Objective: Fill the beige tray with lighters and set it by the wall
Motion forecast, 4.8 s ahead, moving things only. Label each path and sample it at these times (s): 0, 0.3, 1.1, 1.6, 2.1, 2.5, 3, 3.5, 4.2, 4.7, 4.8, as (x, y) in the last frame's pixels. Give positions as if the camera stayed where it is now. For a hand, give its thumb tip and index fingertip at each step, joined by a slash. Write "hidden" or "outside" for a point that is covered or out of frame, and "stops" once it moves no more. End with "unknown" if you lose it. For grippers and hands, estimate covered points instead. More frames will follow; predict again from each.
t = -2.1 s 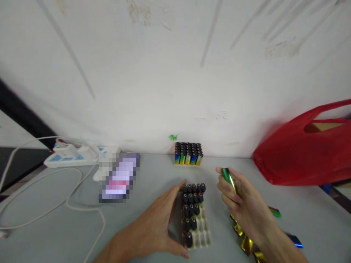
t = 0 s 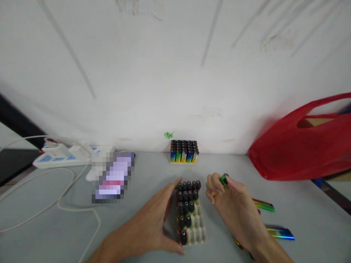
green and gold lighter: (224, 180) (224, 183) (218, 196) (217, 197) (218, 194) (208, 197) (201, 195) stops
green and gold lighter: (263, 205) (263, 205) (263, 205) (263, 205) (263, 205) (263, 205) (263, 205) (263, 205) (258, 196) (257, 194) (253, 185)
right hand: (224, 174)/(225, 196) (225, 176)/(225, 200) (217, 193)/(221, 215) (217, 192)/(221, 216) (217, 179)/(211, 200) (209, 190)/(196, 188) (201, 200)/(192, 187) (203, 198)/(197, 190) (239, 185)/(236, 183) (257, 199)/(256, 195) (253, 191)/(253, 189)

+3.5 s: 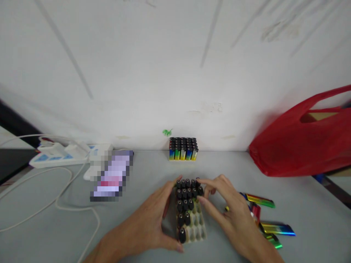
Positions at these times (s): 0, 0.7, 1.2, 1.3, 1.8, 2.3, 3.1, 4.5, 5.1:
green and gold lighter: (260, 200) (258, 193) (257, 190) (254, 181) (230, 175) (218, 185) (218, 185) (197, 206) (198, 203)
right hand: (202, 195)/(196, 187) (239, 182)/(236, 180) (257, 195)/(256, 191) (253, 187)/(253, 185) (226, 164)/(226, 175) (218, 172)/(210, 188) (218, 177)/(219, 199) (196, 209)/(198, 202) (225, 181)/(232, 183)

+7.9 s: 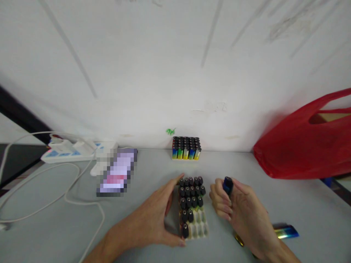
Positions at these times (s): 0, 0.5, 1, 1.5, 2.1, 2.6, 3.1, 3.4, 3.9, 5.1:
blue and gold lighter: (228, 186) (227, 189) (220, 195) (219, 192) (206, 197) (204, 201) stops
blue and gold lighter: (236, 220) (236, 220) (236, 220) (236, 220) (236, 220) (236, 220) (236, 220) (236, 220) (236, 220) (234, 182)
right hand: (227, 178)/(229, 201) (225, 181)/(227, 208) (216, 191)/(221, 214) (220, 181)/(211, 196) (205, 199)/(194, 193) (200, 201)/(196, 201) (207, 193)/(202, 188) (230, 176)/(234, 182) (236, 196)/(258, 214) (234, 169)/(224, 174)

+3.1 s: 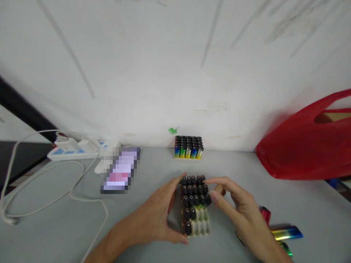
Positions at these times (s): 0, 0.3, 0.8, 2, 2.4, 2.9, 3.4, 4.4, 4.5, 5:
blue and gold lighter: (239, 216) (239, 216) (239, 216) (239, 180) (233, 188) (231, 195) (230, 195) (207, 212) (205, 212) (203, 215)
right hand: (210, 192)/(204, 187) (233, 176)/(237, 181) (238, 196)/(261, 214) (237, 168)/(226, 173) (232, 177)/(237, 205) (227, 186)/(239, 217) (222, 191)/(230, 216) (207, 218)/(195, 202) (204, 221)/(193, 205) (201, 224)/(197, 214)

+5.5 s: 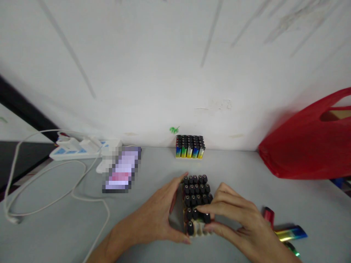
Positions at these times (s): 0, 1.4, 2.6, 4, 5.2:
red and gold lighter: (269, 217) hidden (227, 188) (233, 185) (227, 185)

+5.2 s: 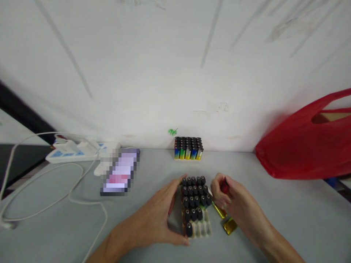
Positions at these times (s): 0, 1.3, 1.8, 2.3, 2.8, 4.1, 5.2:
red and gold lighter: (224, 186) (201, 235) (195, 230) stops
blue and gold lighter: hidden (229, 188) (229, 188) (228, 190) (232, 183) (232, 184) (220, 197)
right hand: (223, 174)/(222, 198) (199, 258)/(194, 235) (203, 209)/(198, 205) (225, 183)/(234, 194) (226, 167)/(226, 178) (228, 177)/(238, 199) (218, 190)/(207, 190)

